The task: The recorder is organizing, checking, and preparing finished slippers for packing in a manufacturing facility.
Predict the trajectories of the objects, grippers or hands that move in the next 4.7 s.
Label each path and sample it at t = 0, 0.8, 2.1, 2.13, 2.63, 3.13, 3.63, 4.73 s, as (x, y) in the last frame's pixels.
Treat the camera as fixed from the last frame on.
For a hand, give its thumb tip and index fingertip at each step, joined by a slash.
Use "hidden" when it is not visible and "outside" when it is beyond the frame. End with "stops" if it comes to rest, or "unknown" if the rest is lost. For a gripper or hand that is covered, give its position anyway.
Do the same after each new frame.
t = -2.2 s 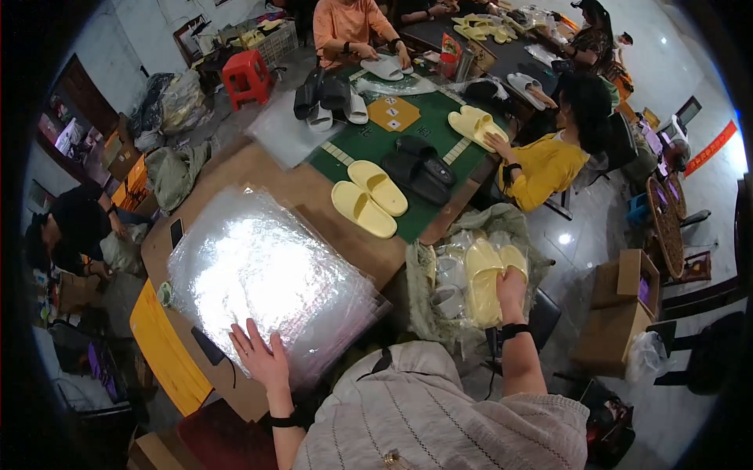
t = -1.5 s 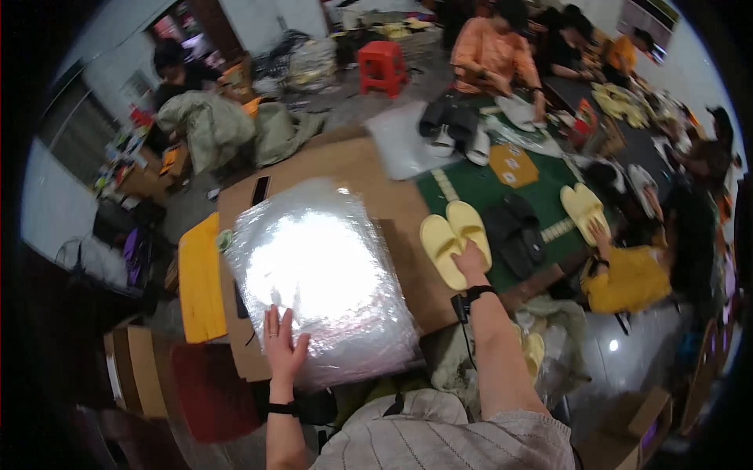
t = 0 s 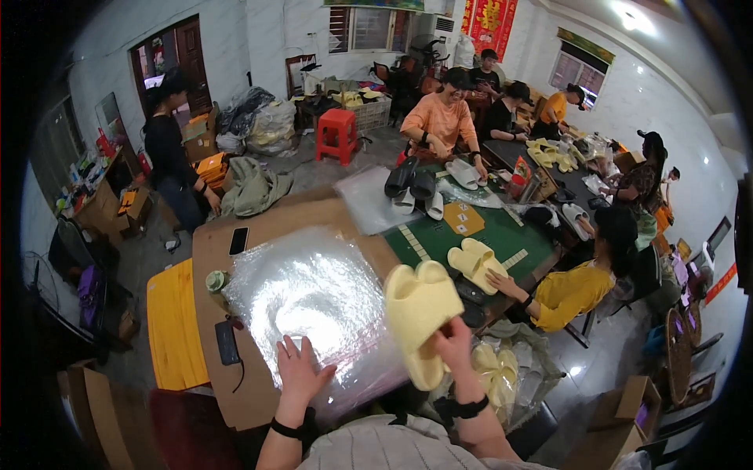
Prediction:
pair of yellow slippers: (424, 317) (417, 335) (423, 367) (423, 367) (412, 367) (409, 367) (387, 350) (342, 307)
clear plastic bag: hidden (316, 322) (328, 323) (328, 323) (331, 318) (330, 319) (344, 321) (343, 318)
left hand: (335, 368)/(302, 340) (334, 366)/(305, 339) (330, 339)/(330, 336) (330, 339)/(331, 335) (348, 354)/(343, 340) (347, 361)/(353, 339) (358, 367)/(367, 343) (308, 339)/(292, 320)
right hand: (432, 328)/(436, 320) (427, 337)/(432, 334) (438, 373)/(442, 359) (437, 374)/(442, 360) (421, 374)/(431, 364) (411, 377)/(423, 369) (389, 358)/(406, 360) (387, 315)/(386, 319)

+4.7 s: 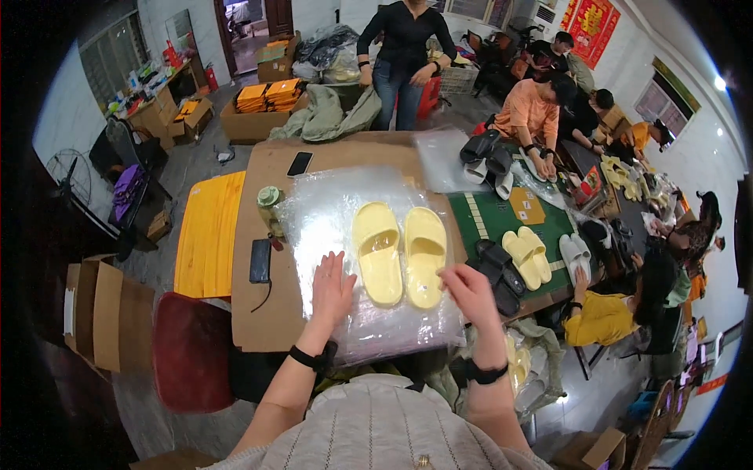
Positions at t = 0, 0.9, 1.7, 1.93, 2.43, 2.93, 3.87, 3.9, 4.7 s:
pair of yellow slippers: (400, 254) (443, 272) (519, 366) stops
pair of black slippers: (499, 275) (499, 275) (499, 275) (499, 275) (499, 276) (472, 303) (489, 317) (485, 319) (458, 320)
clear plastic bag: (398, 266) (439, 285) (518, 371) (525, 370) stops
left hand: (352, 277)/(340, 254) (360, 286)/(342, 263) (340, 281)/(332, 259) (340, 281)/(331, 259) (343, 286)/(333, 262) (350, 294)/(342, 269) (375, 305)/(378, 289) (377, 303)/(380, 289) (384, 306)/(385, 296)
right hand: (444, 275)/(440, 279) (444, 277)/(452, 283) (495, 371)/(513, 379) (491, 370)/(507, 378) (501, 287)/(507, 272) (477, 307)/(481, 302) (500, 325)/(505, 314) (496, 327)/(502, 315) (473, 333)/(479, 322)

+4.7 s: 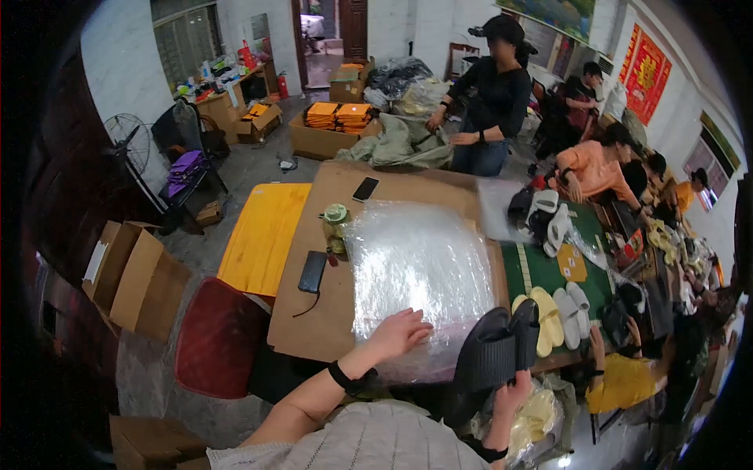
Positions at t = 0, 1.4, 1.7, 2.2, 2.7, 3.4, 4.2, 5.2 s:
pair of black slippers: (494, 355) (511, 360) (487, 368) (476, 378) (482, 370) (456, 339) (452, 300) (477, 318)
clear plastic bag: (420, 288) (421, 293) (425, 298) (424, 295) (426, 297) (438, 298) (446, 308) (474, 323)
left hand: (426, 334)/(428, 325) (421, 331)/(420, 322) (418, 311)/(420, 310) (414, 300)/(415, 301) (415, 300)/(418, 302) (450, 343)/(454, 333) (398, 328)/(395, 302) (380, 328)/(372, 297)
right hand: (503, 370)/(510, 361) (520, 378)/(526, 379) (500, 390)/(507, 387) (484, 399)/(492, 393) (487, 390)/(497, 385) (460, 353)/(471, 350) (438, 369)/(448, 340) (481, 318)/(489, 324)

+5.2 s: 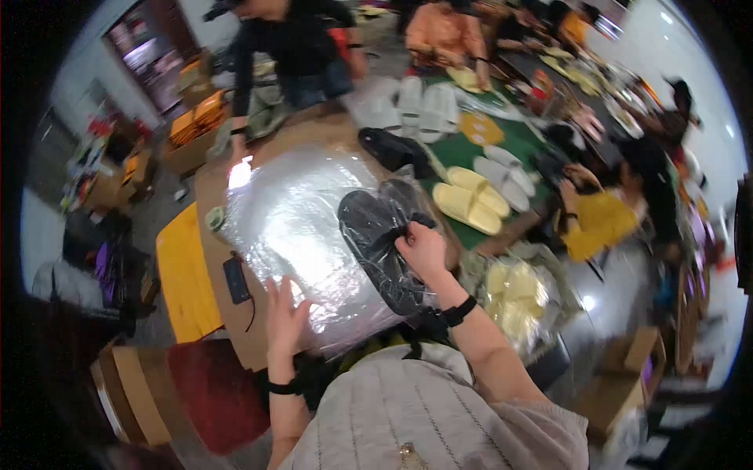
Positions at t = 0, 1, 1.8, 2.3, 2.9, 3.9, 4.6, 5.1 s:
pair of black slippers: (391, 243) (497, 298) (512, 279) stops
pair of yellow slippers: (471, 200) (471, 200) (471, 200) (471, 200) (471, 200) (465, 204) (477, 243) (391, 228)
stack of clear plastic bags: (315, 249) (315, 249) (327, 244) (328, 248) (328, 251) (325, 235) stops
clear plastic bag: (391, 250) (499, 303) (514, 285) stops
left hand: (308, 303)/(285, 277) (291, 311)/(274, 283) (272, 284)/(244, 278) (284, 290)/(267, 279) (296, 303)/(270, 289) (350, 295)/(327, 271) (355, 293)/(328, 265) (330, 275)/(312, 253)
right hand: (401, 238)/(413, 240) (487, 320)/(503, 287) (447, 223)/(445, 209) (392, 231)/(402, 223) (404, 245)/(408, 221) (461, 214)/(471, 202) (483, 248)/(486, 246) (406, 235)/(414, 232)

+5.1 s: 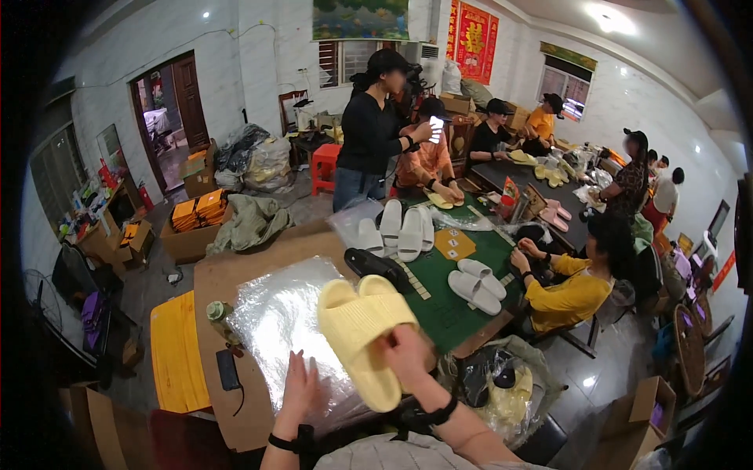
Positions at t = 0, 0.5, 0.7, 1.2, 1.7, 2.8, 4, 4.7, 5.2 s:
pair of yellow slippers: (368, 335) (340, 353) (340, 358) (344, 361) (348, 357) (359, 357) (388, 376) stops
left hand: (317, 373)/(301, 354) outside/(308, 468) unknown
right hand: (381, 340)/(388, 337) (339, 361)/(349, 355) (339, 357)/(349, 352) (342, 360)/(351, 355) (342, 357)/(353, 353) (356, 359)/(366, 358) (398, 381)/(402, 373) stops

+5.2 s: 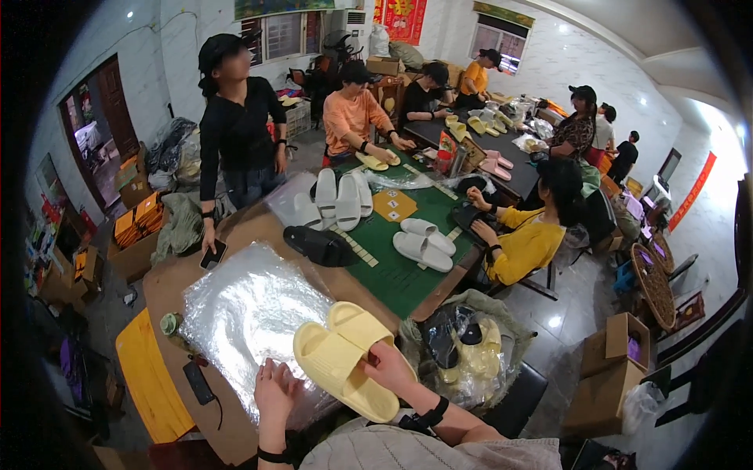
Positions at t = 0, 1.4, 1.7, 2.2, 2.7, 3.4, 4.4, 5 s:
pair of yellow slippers: (352, 358) (344, 371) (332, 367) (289, 328) (290, 334) (287, 330) (454, 358) (447, 348)
clear plastic bag: (267, 333) (269, 341) (273, 339) (281, 339) (293, 341) (291, 336) (455, 365) (450, 354)
left hand: (295, 382)/(285, 369) (278, 368)/(277, 359) (299, 374)/(298, 364) (318, 398)/(320, 386) (279, 379)/(251, 359) (287, 383)/(255, 362) (281, 392)/(250, 366) (276, 396)/(245, 369)
right hand: (363, 360)/(363, 350) (348, 373)/(358, 368) (334, 367)/(346, 364) (292, 333)/(302, 327) (347, 413)/(335, 401) (283, 327)/(291, 323) (456, 365)/(458, 368) (437, 354)/(446, 348)

